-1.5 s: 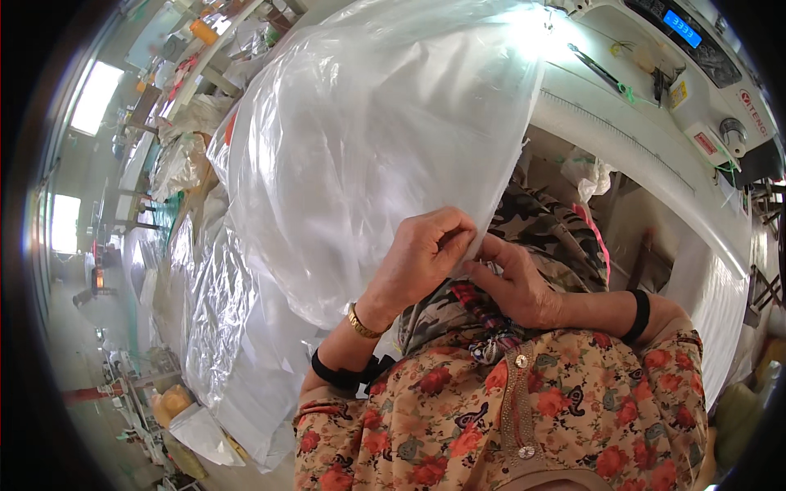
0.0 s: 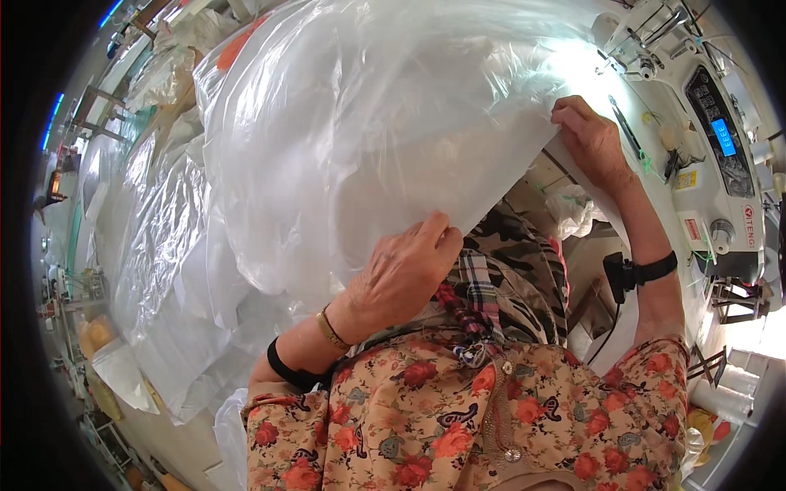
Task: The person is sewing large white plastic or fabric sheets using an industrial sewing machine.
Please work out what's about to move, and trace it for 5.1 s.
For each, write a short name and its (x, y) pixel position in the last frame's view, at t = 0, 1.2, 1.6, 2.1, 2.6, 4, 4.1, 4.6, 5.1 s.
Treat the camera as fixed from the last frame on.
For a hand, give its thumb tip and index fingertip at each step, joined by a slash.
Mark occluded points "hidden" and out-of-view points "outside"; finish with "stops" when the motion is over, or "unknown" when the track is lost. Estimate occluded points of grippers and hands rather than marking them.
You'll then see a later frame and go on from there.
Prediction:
large translucent white plastic bag: (375, 147) (468, 67) (457, 50) (459, 60) (420, 88) (463, 99) (460, 96) (444, 66) (415, 97)
left hand: (439, 254)/(447, 242) (494, 199)/(509, 189) (546, 126)/(543, 123) (459, 118)/(461, 78) (383, 231)/(375, 215) (490, 242)/(488, 239) (498, 242)/(493, 238) (449, 196)/(447, 192) (450, 258)/(463, 244)
right hand: (563, 130)/(557, 119) (568, 103)/(572, 87) (563, 99)/(575, 80) (576, 94)/(577, 77) (555, 166)/(561, 162) (473, 278)/(470, 265) (462, 287)/(464, 275) (479, 160)/(475, 147) (495, 218)/(487, 205)

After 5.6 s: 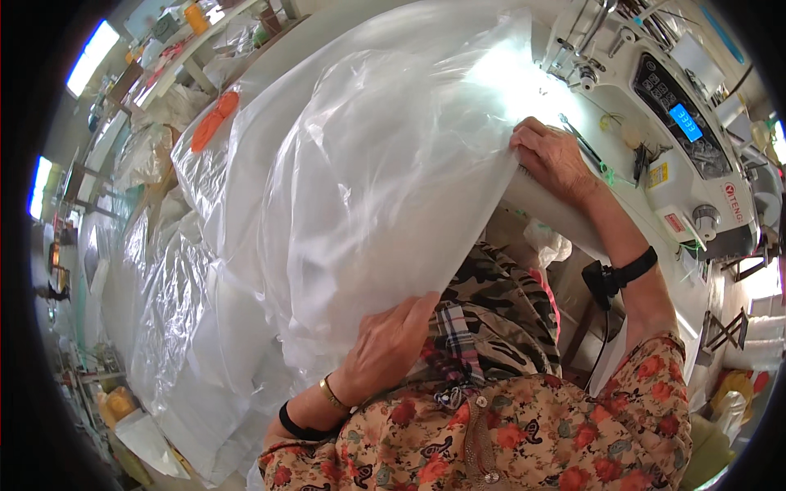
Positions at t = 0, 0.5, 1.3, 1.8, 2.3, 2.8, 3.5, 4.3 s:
large translucent white plastic bag: (362, 184) (404, 144) (400, 102) (395, 130) (376, 137) (394, 129) (366, 87) (389, 113)
left hand: (422, 319)/(434, 302) (429, 302)/(447, 281) (489, 157)/(487, 159) (477, 305)/(499, 276) (363, 261)/(352, 236) (332, 214)/(339, 212) (272, 192)/(265, 194) (402, 134)/(395, 144)
right hand: (523, 153)/(519, 142) (515, 140)/(522, 128) (517, 137)/(525, 127) (518, 138)/(526, 121) (470, 218)/(475, 203) (566, 245)/(540, 225) (454, 235)/(443, 238) (467, 242)/(456, 246)

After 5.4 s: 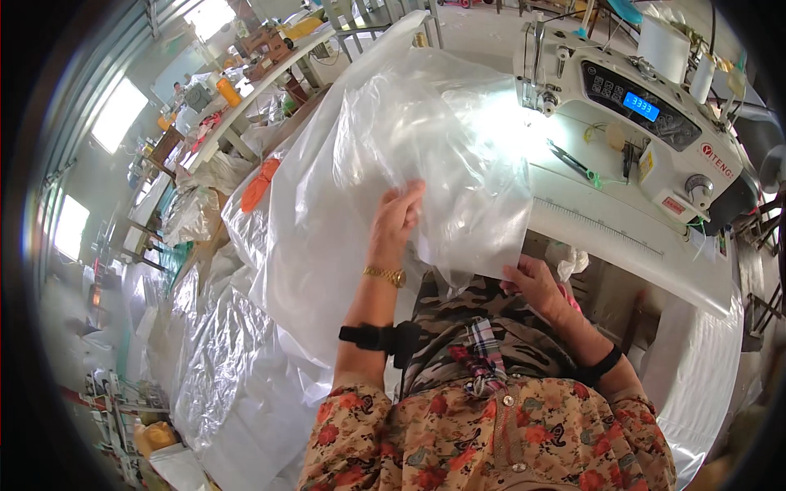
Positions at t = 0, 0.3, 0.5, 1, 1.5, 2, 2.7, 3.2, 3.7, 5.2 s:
large translucent white plastic bag: (393, 184) (400, 188) (404, 182) (389, 186) (401, 176) (423, 196) (422, 216) (434, 205) (425, 199) (422, 202)
left hand: (416, 182)/(414, 186) (413, 234)/(414, 241) (418, 256)/(418, 261) (425, 248)/(434, 237) (333, 87)/(332, 80) (337, 245)/(321, 230) (491, 258)/(493, 249) (487, 246)/(488, 242) (498, 270)/(497, 266) (495, 272)/(501, 263)
right hand: (506, 265)/(502, 270) (513, 262)/(514, 259) (501, 254)/(491, 253) (497, 263)/(487, 272) (505, 263)/(498, 271) (487, 287)/(482, 292) (502, 286)/(502, 277) (514, 216)/(513, 204) (527, 268)/(535, 259) (518, 282)/(524, 277)

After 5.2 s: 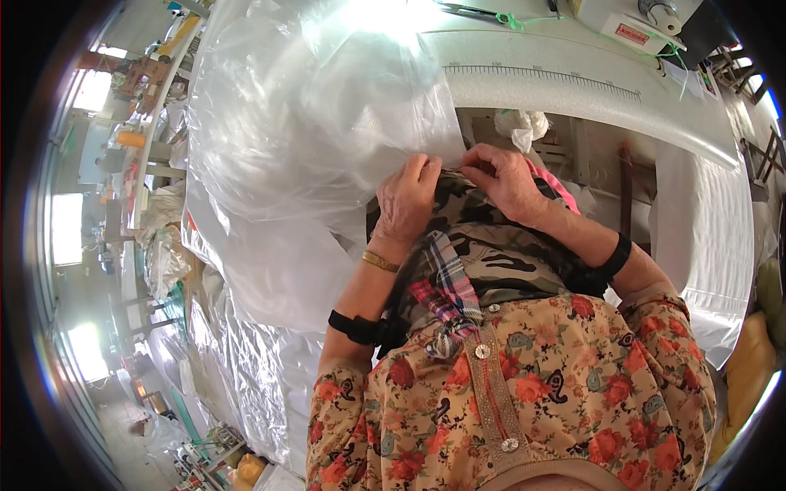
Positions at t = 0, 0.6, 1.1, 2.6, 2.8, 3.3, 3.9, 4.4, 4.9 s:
large translucent white plastic bag: (313, 135) (313, 124) (314, 137) (294, 154) (297, 150) (298, 134) (286, 103) (281, 87) (268, 82)
left hand: (432, 173)/(435, 160) (429, 186)/(433, 171) (371, 194)/(375, 176) (440, 168)/(448, 160) (466, 189)/(476, 183) (432, 188)/(440, 166) (412, 185)/(419, 173) (400, 116)/(408, 106) (392, 51)/(397, 53)
right hand: (465, 175)/(471, 166) (449, 159)/(450, 169) (458, 160)/(457, 181) (449, 163)/(466, 163) (436, 135)/(452, 162) (431, 150)/(444, 168) (401, 63)/(409, 33) (401, 70)/(401, 32) (422, 57)/(406, 36)

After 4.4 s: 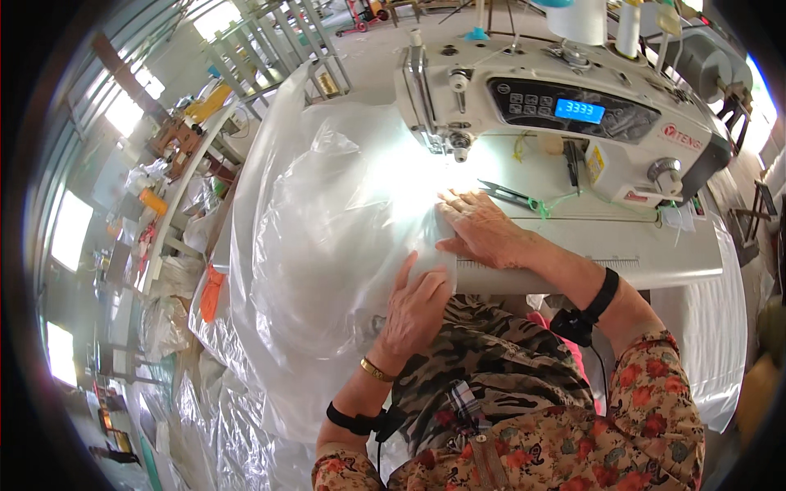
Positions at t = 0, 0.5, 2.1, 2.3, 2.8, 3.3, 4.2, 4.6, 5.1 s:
large translucent white plastic bag: (332, 245) (315, 232) (301, 231) (298, 235) (299, 244) (302, 245) (298, 290) (299, 277) (295, 277)
black thread snips with green string: (507, 195) (507, 195) (466, 201) (453, 191) (450, 194) (495, 180) (505, 184) stops
left hand: (440, 293)/(448, 285) (435, 228)/(439, 229) (384, 192)/(379, 193) (388, 192)/(381, 195) (387, 191)/(380, 193) (384, 187)/(375, 187) (389, 186)/(379, 172) (390, 182)/(381, 175) (394, 201)/(386, 206)
right hand: (440, 245)/(441, 203) (458, 231)/(444, 206) (480, 206)/(483, 198) (457, 203)/(462, 185) (456, 198)/(463, 189) (491, 191)/(501, 178) outside/(392, 482) (433, 407)/(425, 399) (466, 271)/(462, 241)

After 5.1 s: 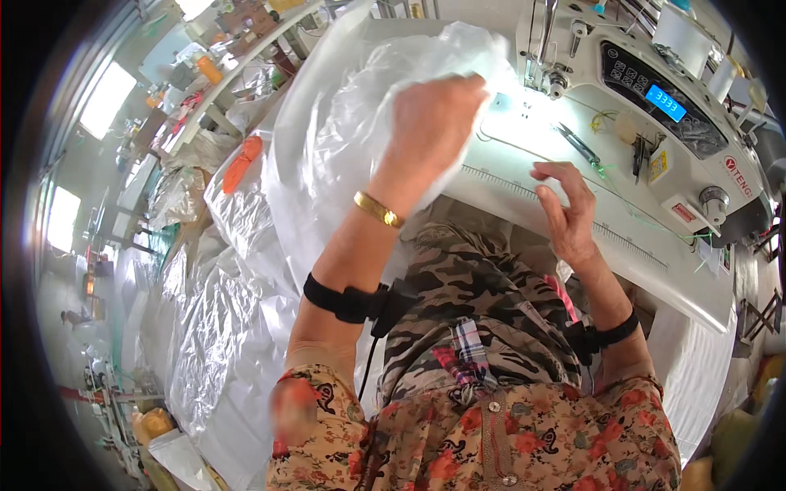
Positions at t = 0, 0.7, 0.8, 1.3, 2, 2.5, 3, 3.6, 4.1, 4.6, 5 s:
large translucent white plastic bag: (356, 141) (444, 209) (460, 209) (397, 207) (384, 215) (396, 213) (429, 201) (428, 199) (436, 218) (430, 224) (432, 206)
left hand: (483, 106)/(473, 108) (379, 155)/(346, 122) (342, 151)/(295, 127) (190, 203)/(200, 197) (179, 167)/(142, 137) (282, 182)/(273, 161) (397, 121)/(383, 113) (379, 115)/(372, 100) (365, 129)/(365, 117) (451, 139)/(432, 111) (436, 126)/(413, 102)
right hand: (525, 196)/(529, 170) (611, 255)/(611, 242) (619, 264)/(641, 245) (683, 231)/(699, 220) (630, 179)/(619, 175) (626, 181)/(617, 182) (612, 221)/(609, 220) (503, 268)/(491, 267) (549, 328)/(554, 334) (523, 175)/(543, 151) (506, 168)/(533, 150)

